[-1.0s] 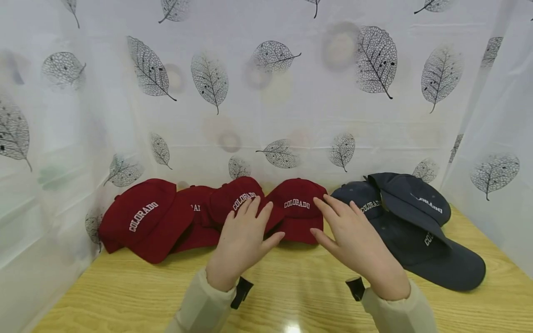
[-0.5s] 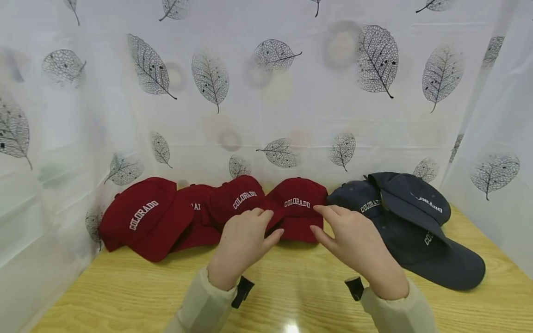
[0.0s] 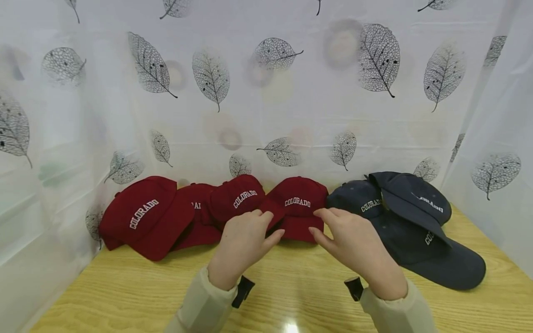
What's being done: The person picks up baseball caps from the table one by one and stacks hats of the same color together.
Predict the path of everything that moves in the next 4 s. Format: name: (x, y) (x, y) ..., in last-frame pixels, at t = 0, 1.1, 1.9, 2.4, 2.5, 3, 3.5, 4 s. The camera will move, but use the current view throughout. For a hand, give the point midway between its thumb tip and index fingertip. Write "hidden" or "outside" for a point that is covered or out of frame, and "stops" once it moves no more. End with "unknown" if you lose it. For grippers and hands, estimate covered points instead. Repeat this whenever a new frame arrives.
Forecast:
left hand: (274, 233) (261, 222) (261, 227) stops
right hand: (314, 224) (311, 229) (309, 230) stops

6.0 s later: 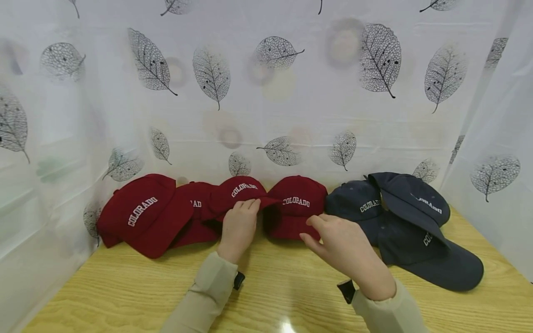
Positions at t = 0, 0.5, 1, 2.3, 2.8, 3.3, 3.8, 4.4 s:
red Colorado baseball cap: (241, 192) (240, 190) (241, 189) (254, 206) (252, 214) (253, 227) (258, 252) (257, 252)
left hand: (257, 206) (254, 203) (252, 202) (242, 221) (245, 230) (243, 261) (241, 276) (231, 243)

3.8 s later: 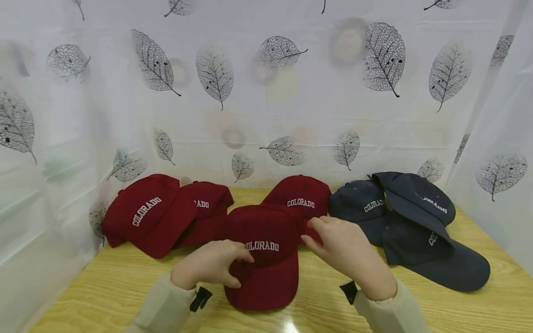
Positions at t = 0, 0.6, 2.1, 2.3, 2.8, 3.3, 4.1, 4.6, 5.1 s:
red Colorado baseball cap: (262, 252) (261, 252) (262, 256) (263, 257) (262, 261) (257, 263) (252, 269) (252, 270) (254, 274)
red Colorado baseball cap: (301, 203) (301, 203) (301, 203) (301, 203) (301, 203) (301, 203) (301, 203) (292, 204) (290, 202)
left hand: (246, 275) (235, 243) (236, 210) (236, 207) (237, 206) (236, 208) (231, 219) (229, 224) (230, 229)
right hand: (307, 233) (307, 232) (293, 209) (292, 209) (293, 214) (293, 217) (303, 235) (302, 238) (309, 224)

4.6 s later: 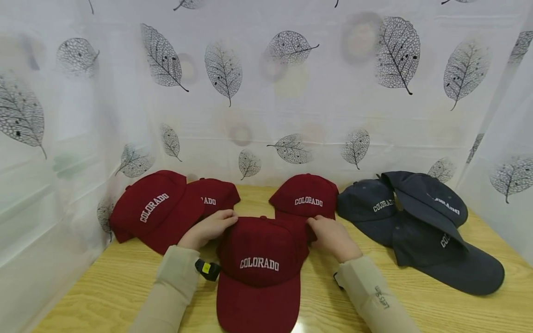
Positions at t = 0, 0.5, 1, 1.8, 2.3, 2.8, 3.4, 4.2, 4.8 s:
red Colorado baseball cap: (261, 268) (263, 273) (264, 271) (269, 258) (268, 252) (270, 257) (269, 260) (262, 290) (262, 290)
red Colorado baseball cap: (306, 203) (305, 201) (301, 197) (301, 180) (301, 173) (294, 195) (278, 211) (278, 230) (275, 236)
left hand: (237, 221) (238, 226) (240, 223) (244, 210) (246, 206) (244, 205) (242, 203) (242, 217) (246, 215)
right hand: (310, 237) (318, 224) (321, 209) (327, 196) (334, 197) (327, 215) (292, 230) (274, 262) (271, 279)

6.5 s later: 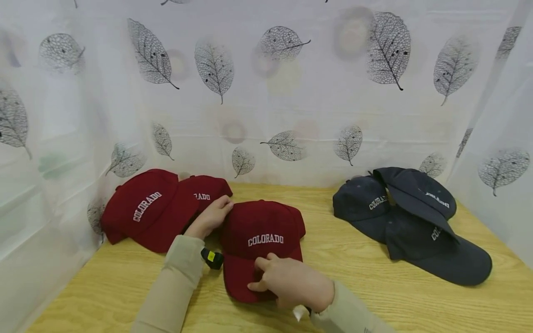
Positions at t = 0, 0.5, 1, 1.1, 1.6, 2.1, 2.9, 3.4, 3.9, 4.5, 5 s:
left hand: (231, 207) (231, 206) (237, 205) (237, 206) (234, 215) (236, 213) (241, 203) (241, 203) (243, 210) (271, 228) (271, 233)
right hand: (261, 297) (265, 282) (291, 213) (295, 208) (306, 210) (304, 216) (305, 213) (307, 210) (305, 211) (276, 225) (277, 230)

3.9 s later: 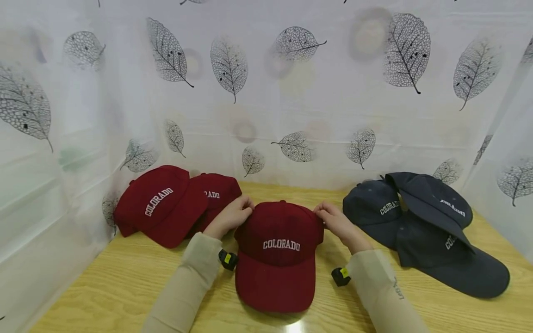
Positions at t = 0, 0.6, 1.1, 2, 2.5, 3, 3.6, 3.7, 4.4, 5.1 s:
red Colorado baseball cap: (279, 252) (279, 253) (279, 253) (280, 254) (281, 252) (283, 249) (282, 249) (282, 249) (283, 240) (283, 240)
left hand: (253, 210) (281, 228) (281, 233) (238, 262) (244, 256) (248, 249) (253, 260) (253, 260) (252, 253) (238, 234)
right hand: (315, 213) (286, 226) (286, 231) (320, 268) (311, 270) (307, 259) (299, 275) (299, 275) (301, 267) (301, 267)

